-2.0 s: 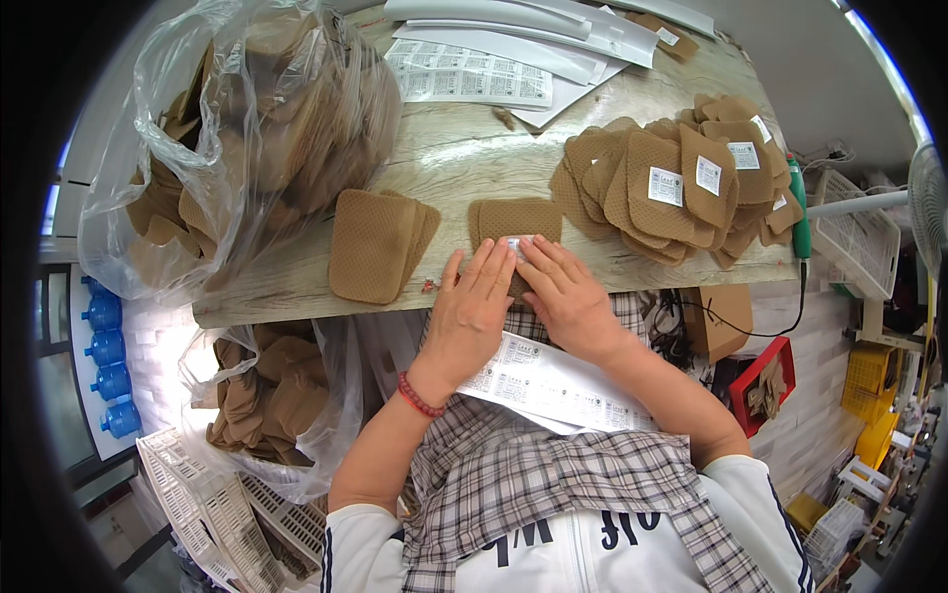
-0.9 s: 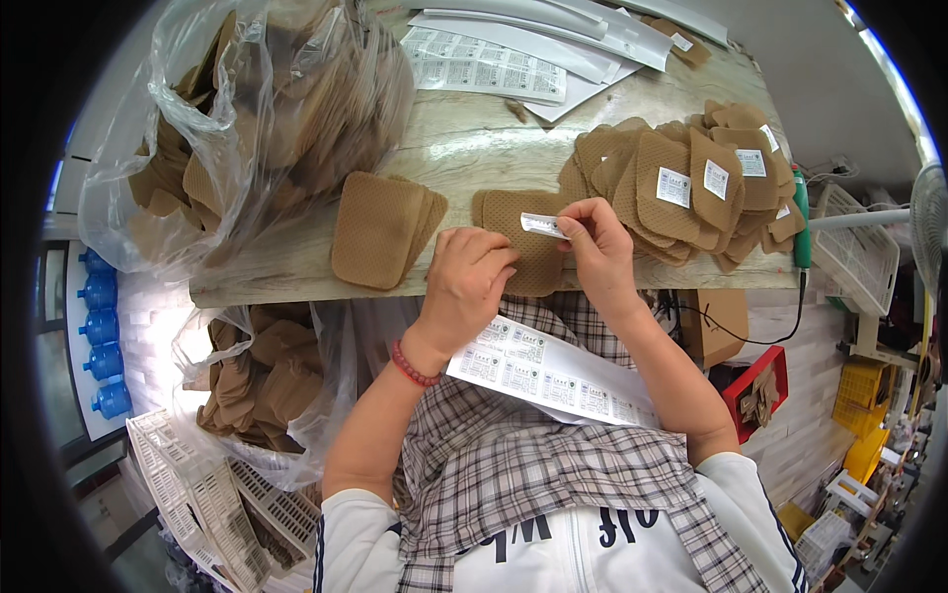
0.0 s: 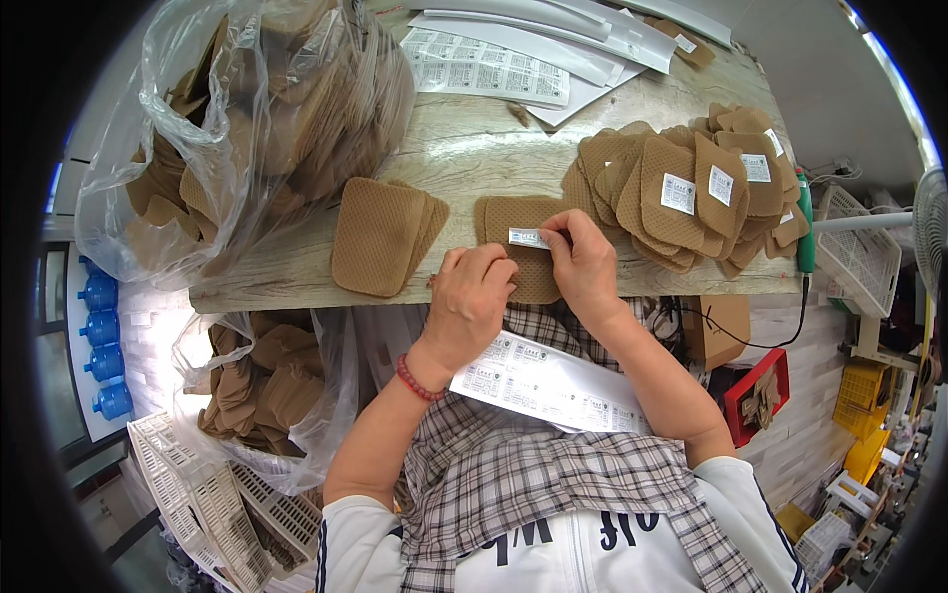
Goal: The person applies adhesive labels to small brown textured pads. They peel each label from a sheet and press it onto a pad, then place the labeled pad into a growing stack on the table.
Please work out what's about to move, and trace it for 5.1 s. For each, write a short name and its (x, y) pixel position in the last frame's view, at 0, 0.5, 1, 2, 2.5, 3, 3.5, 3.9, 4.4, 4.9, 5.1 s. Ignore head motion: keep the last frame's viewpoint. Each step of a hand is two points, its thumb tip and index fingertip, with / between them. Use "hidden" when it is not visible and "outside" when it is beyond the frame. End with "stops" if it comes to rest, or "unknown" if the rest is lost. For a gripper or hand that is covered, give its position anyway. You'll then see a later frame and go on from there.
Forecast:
white label sheet: (548, 384) (548, 384) (548, 384) (548, 384) (547, 423) (558, 459) (573, 534) (573, 534) (573, 534) (575, 493) (571, 488)
brown textured pad: (526, 249) (526, 249) (526, 249) (526, 249) (527, 251) (555, 241) (543, 279) (577, 277) (681, 190) stops
brown textured pad: hidden hidden hidden hidden hidden (479, 264) (479, 264) (495, 234) (482, 203) (492, 240) (492, 240)
small white printed label: (527, 237) (527, 244) (524, 246) (528, 239) (526, 235) (556, 222) (544, 266) (572, 261) (685, 186) stops
left hand: (505, 287)/(514, 261) (505, 285)/(524, 259) (502, 283)/(521, 263) (504, 280)/(529, 246) (497, 391)/(495, 355) (479, 403)/(485, 374) (473, 355)/(468, 326) (490, 264)/(499, 246) (462, 221)/(463, 219) (476, 414)/(462, 384) (480, 409)/(477, 381)
right hand: (546, 233)/(553, 233) (545, 234)/(553, 232) (543, 236)/(549, 229) (560, 240)/(568, 212) (542, 224)/(559, 209) (602, 197)/(606, 195) (565, 226)/(560, 224) (601, 217)/(593, 214) (597, 319)/(601, 299) (548, 398)/(547, 387) (546, 388)/(546, 382)

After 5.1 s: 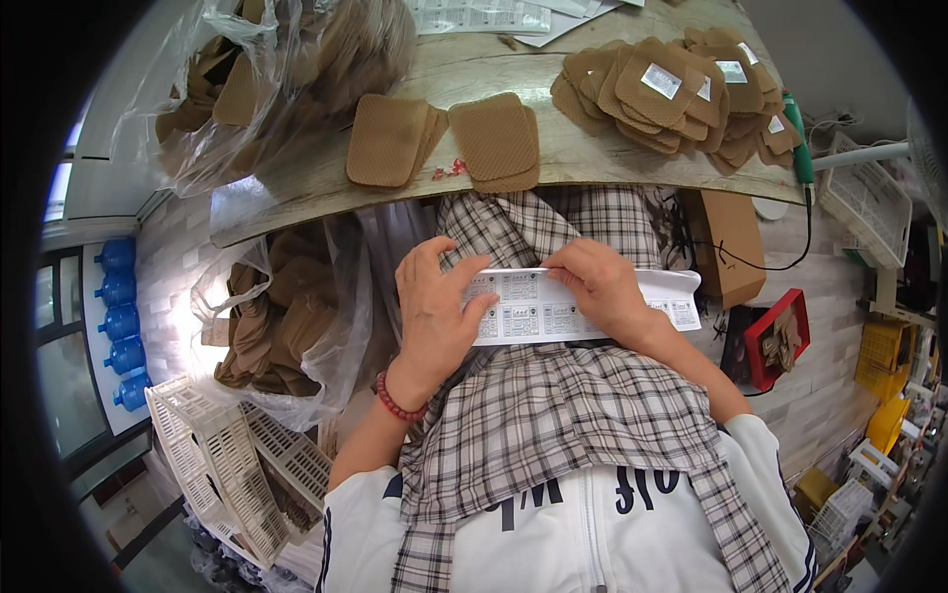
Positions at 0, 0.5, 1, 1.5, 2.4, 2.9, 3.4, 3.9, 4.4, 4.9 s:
white label sheet: (570, 308) (556, 303) (542, 296) (538, 302) (551, 253) stops
small white printed label: hidden (513, 278) (508, 270) (509, 282) (505, 140) (502, 143) stops
left hand: (485, 293)/(481, 260) (493, 268)/(490, 273) (490, 264)/(481, 278) (480, 259)/(483, 271) (490, 210)/(493, 172) (493, 208)/(492, 173) (496, 211)/(494, 174) (498, 214)/(494, 175) (499, 214)/(496, 184) (495, 211)/(496, 188)
right hand: (551, 274)/(550, 267) (543, 269)/(538, 263) (539, 271)/(536, 264) (532, 285)/(533, 279) (522, 128)/(527, 121) stops

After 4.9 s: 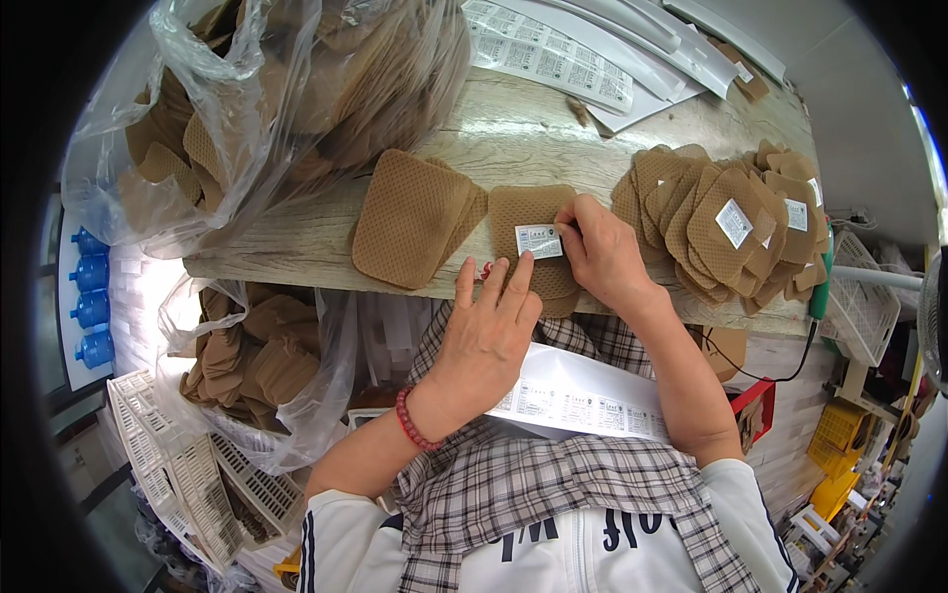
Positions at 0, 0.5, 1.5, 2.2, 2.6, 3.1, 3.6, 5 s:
white label sheet: (575, 394) (575, 394) (575, 394) (560, 437) (561, 446) (552, 419) (554, 419) (568, 386)
brown textured pad: (533, 242) (533, 242) (533, 242) (537, 225) (580, 186) (720, 244) stops
small white printed label: (538, 242) (537, 243) (538, 237) (540, 221) (579, 193) (723, 246) stops
small white printed label: hidden hidden hidden hidden hidden (467, 402) (471, 400) (564, 281)
left hand: (519, 324)/(527, 301) (519, 320)/(527, 302) (517, 309)/(530, 284) (507, 411)/(507, 385) (484, 438)/(489, 408) (460, 394)/(470, 386) (457, 385)/(474, 382) (533, 359)/(531, 335)
right hand: (562, 230)/(569, 222) (562, 228)/(566, 222) (578, 240)/(568, 216) (565, 202)/(577, 196) (633, 212)/(640, 204) (570, 365)/(574, 347) (501, 410)/(494, 407) (585, 281)/(585, 281)

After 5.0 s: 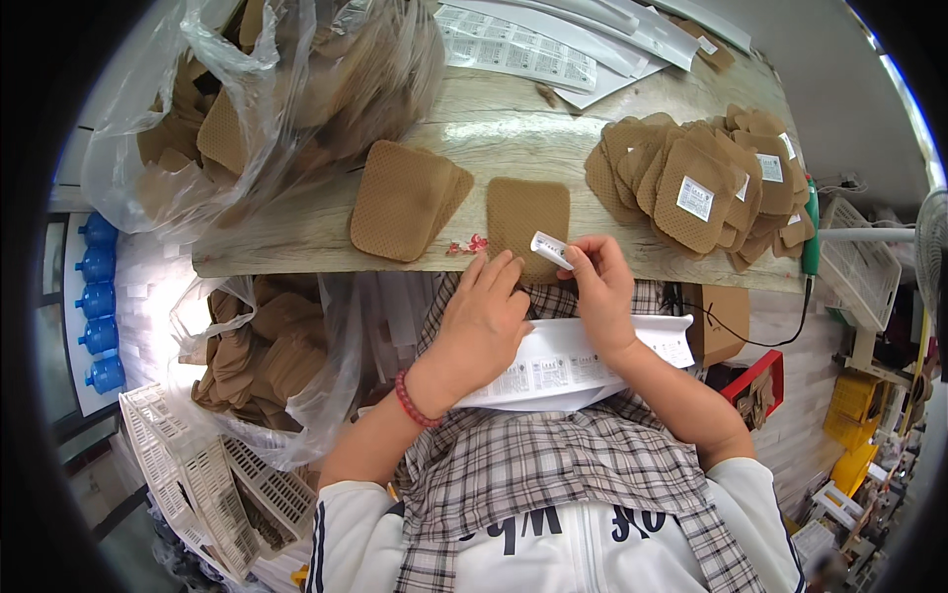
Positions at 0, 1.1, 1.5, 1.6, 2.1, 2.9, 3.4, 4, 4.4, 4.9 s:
small white printed label: (551, 251) (547, 225) (542, 224) (542, 223) (541, 223) (542, 222) (539, 223) (538, 228) (532, 228) (529, 226)
right hand: (569, 247)/(569, 248) (566, 222)/(572, 221) (561, 220)/(568, 221) (561, 219)/(568, 219) (560, 217)/(566, 220) (560, 218)/(566, 219) (559, 219)/(566, 220) (558, 220)/(566, 223) (553, 222)/(558, 217) (553, 230)/(538, 210)

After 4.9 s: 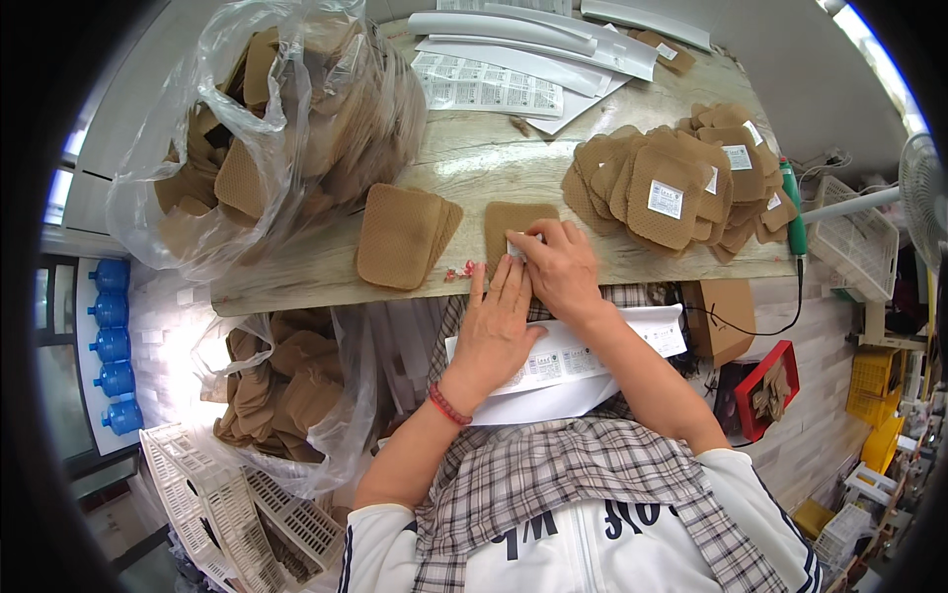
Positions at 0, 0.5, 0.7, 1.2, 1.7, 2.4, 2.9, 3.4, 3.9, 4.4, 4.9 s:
white label sheet: (563, 354) (563, 354) (563, 354) (565, 373) (527, 377) (521, 384) (521, 407) (535, 417) stops
brown textured pad: (518, 240) (515, 237) (525, 223) (667, 193) stops
small white printed label: (515, 248) (520, 233) (529, 220) (670, 190) stops
left hand: (541, 330)/(527, 267) (536, 322)/(534, 271) (513, 330)/(510, 285) (493, 375)/(489, 357) (426, 352)/(425, 342) (433, 294)/(418, 270) (404, 426)/(395, 425) (410, 446)/(400, 412) (407, 433)/(393, 403) (405, 434)/(392, 404) (411, 449)/(402, 412)
right hand: (538, 248)/(521, 233) (535, 235)/(540, 216) (549, 221)/(554, 207) (644, 295)/(651, 267) (635, 343)/(648, 334) (631, 352)/(640, 352) (638, 351)/(646, 350) (656, 385)/(663, 366) (645, 405)/(649, 389) (640, 410)/(636, 382) (648, 406)/(642, 372)

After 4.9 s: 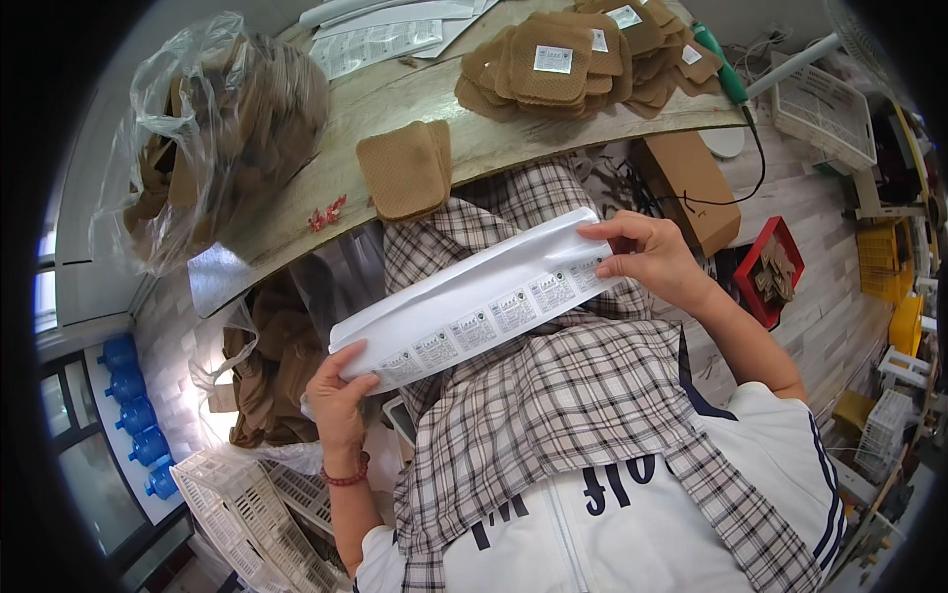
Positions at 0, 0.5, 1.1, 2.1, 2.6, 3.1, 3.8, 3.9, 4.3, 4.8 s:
white label sheet: (474, 302) (466, 302) (472, 302) (423, 313) (412, 309) (419, 319) (400, 315) stops
small white printed label: hidden hidden hidden (473, 244) (477, 241) (477, 255) (427, 164) (425, 167) (428, 177) (425, 178)
left hand: (376, 380)/(359, 344) (359, 386)/(341, 351) (366, 360)/(368, 363) (429, 271)/(431, 269) (435, 258)/(442, 246) (442, 257)/(447, 262) (433, 245)/(421, 251) (430, 240)/(419, 246) (432, 243)/(417, 246) (422, 240)/(415, 245)
right hand: (600, 274)/(579, 236) (594, 258)/(579, 225) (551, 234)/(556, 230) (520, 305)/(518, 299) (480, 226)/(474, 214) (494, 250)/(477, 241) (432, 146)/(434, 147) (427, 150)/(429, 150) (430, 157)/(433, 157) (430, 158)/(432, 157)

